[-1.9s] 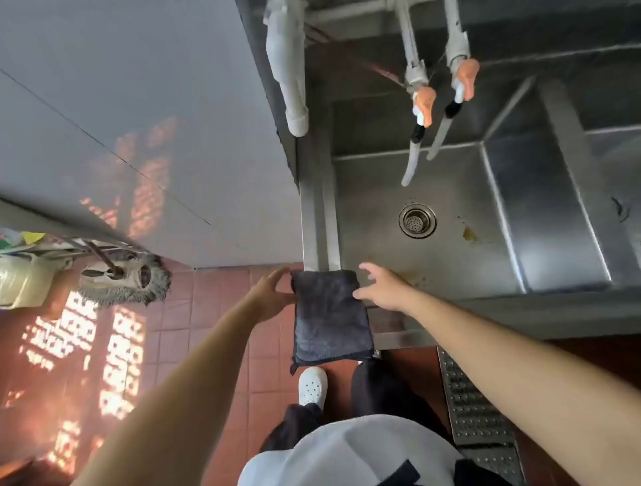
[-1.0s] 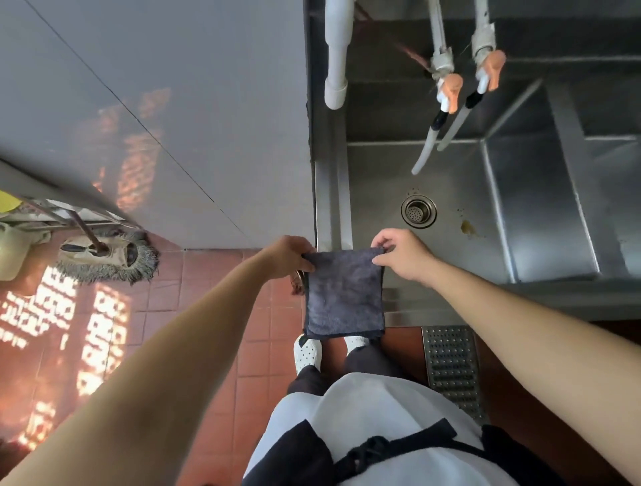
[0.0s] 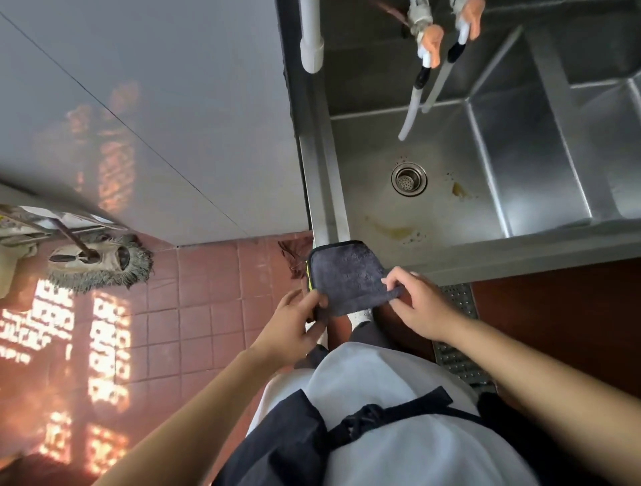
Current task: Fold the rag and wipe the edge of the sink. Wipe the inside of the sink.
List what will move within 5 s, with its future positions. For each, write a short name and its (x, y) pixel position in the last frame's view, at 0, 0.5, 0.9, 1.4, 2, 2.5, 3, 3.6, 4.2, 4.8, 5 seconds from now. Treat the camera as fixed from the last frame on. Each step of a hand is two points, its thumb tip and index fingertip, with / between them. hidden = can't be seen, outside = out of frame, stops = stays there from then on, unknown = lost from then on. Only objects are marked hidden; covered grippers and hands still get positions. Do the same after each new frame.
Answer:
dark gray rag: (348, 278) (344, 271) (345, 269) (344, 271) (348, 247) (321, 212) (337, 266) (443, 268) (458, 208) (383, 162) (360, 135)
left hand: (319, 320)/(323, 312) (312, 265)/(310, 263) (354, 309)/(332, 261) (324, 305)/(330, 266) (311, 247)/(329, 231) (297, 226)/(312, 215) (331, 281)/(346, 271) (418, 235)/(445, 216) (379, 200)/(352, 169) (350, 182)/(326, 155) (347, 184)/(326, 156)
right hand: (396, 301)/(393, 294) (369, 247)/(369, 242) (353, 301)/(358, 250) (361, 288)/(356, 257) (370, 240)/(374, 246) (322, 238)/(332, 202) (344, 281)/(342, 263) (440, 265)/(425, 249) (457, 188)/(439, 197) (376, 155)/(371, 153) (352, 151)/(348, 129)

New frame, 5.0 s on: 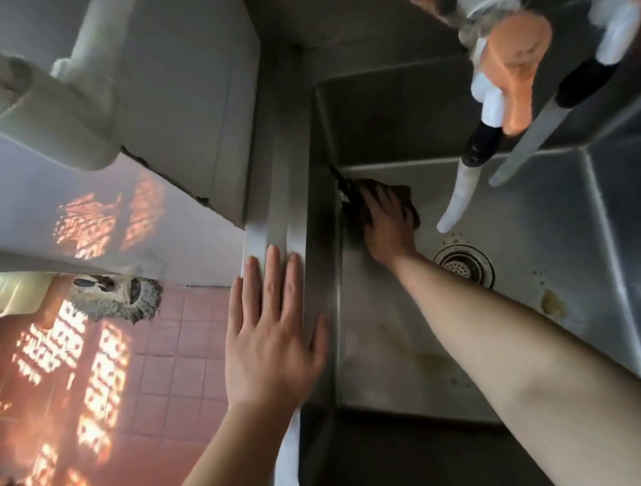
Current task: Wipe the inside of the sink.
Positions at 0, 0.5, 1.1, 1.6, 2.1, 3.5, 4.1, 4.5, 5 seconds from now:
dark gray rag: (381, 203) (371, 183) (368, 322) (416, 366) (468, 369) (456, 216) (412, 256) (412, 256) (409, 244)
left hand: (320, 315)/(288, 261) (316, 314)/(288, 259) (312, 314)/(286, 257) (305, 313)/(286, 257) (312, 313)/(287, 255) (311, 312)/(287, 257) (317, 326)/(288, 258) (490, 326)/(452, 277) (449, 242)/(405, 235)
right hand: (368, 225)/(366, 192) (340, 194)/(349, 171) (358, 362)/(343, 333) (426, 409)/(399, 389) (478, 412)/(445, 392) (422, 233)/(425, 212) (575, 338)/(568, 284) outside outside

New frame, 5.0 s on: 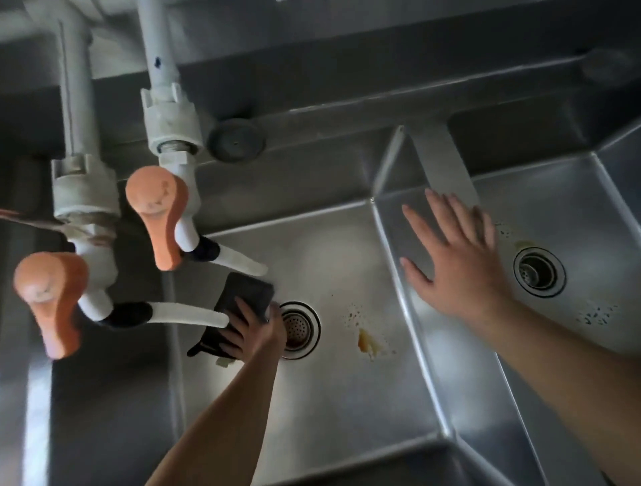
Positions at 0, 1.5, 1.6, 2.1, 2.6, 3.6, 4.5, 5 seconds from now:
dark gray rag: (238, 315) (353, 288) (348, 250) (363, 259) (380, 390) (274, 329) (264, 413) (266, 414)
left hand: (276, 304)/(240, 302) (371, 322)/(366, 296) (370, 273)/(361, 248) (397, 286)/(381, 254) (390, 452)/(402, 408) (324, 352)/(295, 319) (253, 422)/(240, 380) (242, 418)/(249, 394)
right hand: (408, 256)/(413, 207) (414, 263)/(421, 214) (414, 262)/(422, 214) (414, 266)/(423, 215) (377, 420)/(369, 351) outside outside outside

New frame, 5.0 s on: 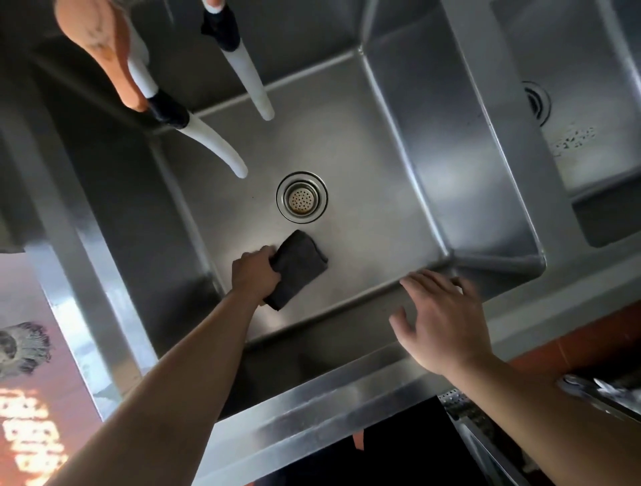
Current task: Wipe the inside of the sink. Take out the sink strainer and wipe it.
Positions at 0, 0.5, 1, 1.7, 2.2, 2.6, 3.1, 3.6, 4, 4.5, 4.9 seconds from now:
dark gray rag: (293, 269) (305, 261) (337, 252) (357, 235) (339, 242) (351, 237) (354, 241) (350, 215) (362, 221) (369, 193) (370, 211)
left hand: (273, 275)/(274, 258) (299, 280)/(301, 255) (334, 261)/(336, 239) (359, 261)/(324, 225) (331, 219)/(348, 219) (346, 229)/(319, 213) (315, 237)/(318, 226) (346, 230)/(352, 213) (359, 259)/(364, 222) (293, 210)/(271, 193) (288, 203)/(273, 186)
right hand: (403, 310)/(408, 296) (386, 297)/(388, 289) (362, 232)/(358, 240) (354, 219)/(350, 209) (349, 218)/(347, 211) (351, 219)/(345, 216) (375, 222)/(370, 216) (344, 202)/(339, 205) (356, 213)/(359, 210) (371, 215)/(366, 209) (362, 235)/(358, 227)

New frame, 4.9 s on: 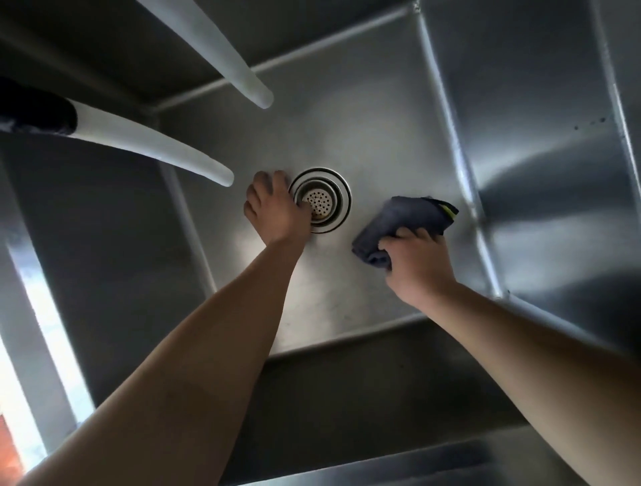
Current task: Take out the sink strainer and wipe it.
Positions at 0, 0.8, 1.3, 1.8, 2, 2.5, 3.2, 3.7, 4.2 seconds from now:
dark gray rag: (401, 229) (392, 215) (366, 251) (358, 287) (356, 301) (352, 318) (334, 321) (332, 301) (320, 269)
perforated metal sink strainer: (319, 201) (350, 218) (377, 216) (376, 242) (370, 258) (362, 264) (342, 279) (344, 283) (337, 286)
left hand: (300, 206)/(285, 184) (327, 212)/(334, 194) (325, 223)/(344, 194) (334, 254)/(343, 189) (340, 278)/(357, 233) (337, 284)/(349, 263) (321, 290)/(328, 278) (333, 287)/(331, 273) (301, 248)/(318, 253)
right hand: (387, 260)/(383, 247) (411, 222)/(407, 202) (413, 232)/(389, 191) (419, 234)/(375, 221) (409, 245)/(380, 225) (388, 250)/(374, 237) (363, 253)/(364, 234) (346, 274)/(335, 254) (362, 273)/(341, 265)

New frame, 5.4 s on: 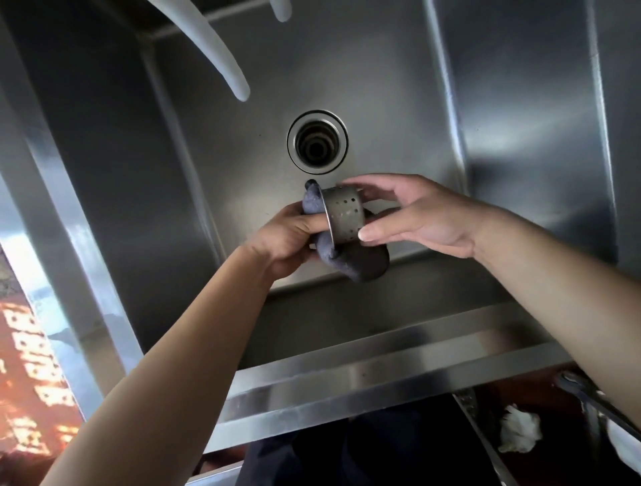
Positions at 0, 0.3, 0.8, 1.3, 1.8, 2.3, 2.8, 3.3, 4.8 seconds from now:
dark gray rag: (343, 240) (333, 228) (331, 189) (342, 193) (347, 262) (358, 192) (341, 205) (364, 246) (364, 246)
perforated metal sink strainer: (344, 214) (348, 202) (364, 192) (363, 214) (356, 225) (362, 225) (368, 197) (408, 155) (318, 144)
left hand: (351, 224)/(350, 211) (349, 217)/(342, 195) (358, 199)/(338, 167) (366, 212)/(344, 187) (364, 229)/(363, 243) (364, 202)/(352, 167) (365, 208)/(362, 204) (335, 202)/(339, 189) (305, 154)/(300, 145)
right hand: (363, 238)/(339, 190) (355, 228)/(347, 181) (375, 191)/(359, 203) (379, 221)/(356, 217) (370, 254)/(352, 193) (377, 194)/(350, 206) (370, 204)/(365, 171) (422, 128)/(395, 138) (336, 120)/(332, 133)

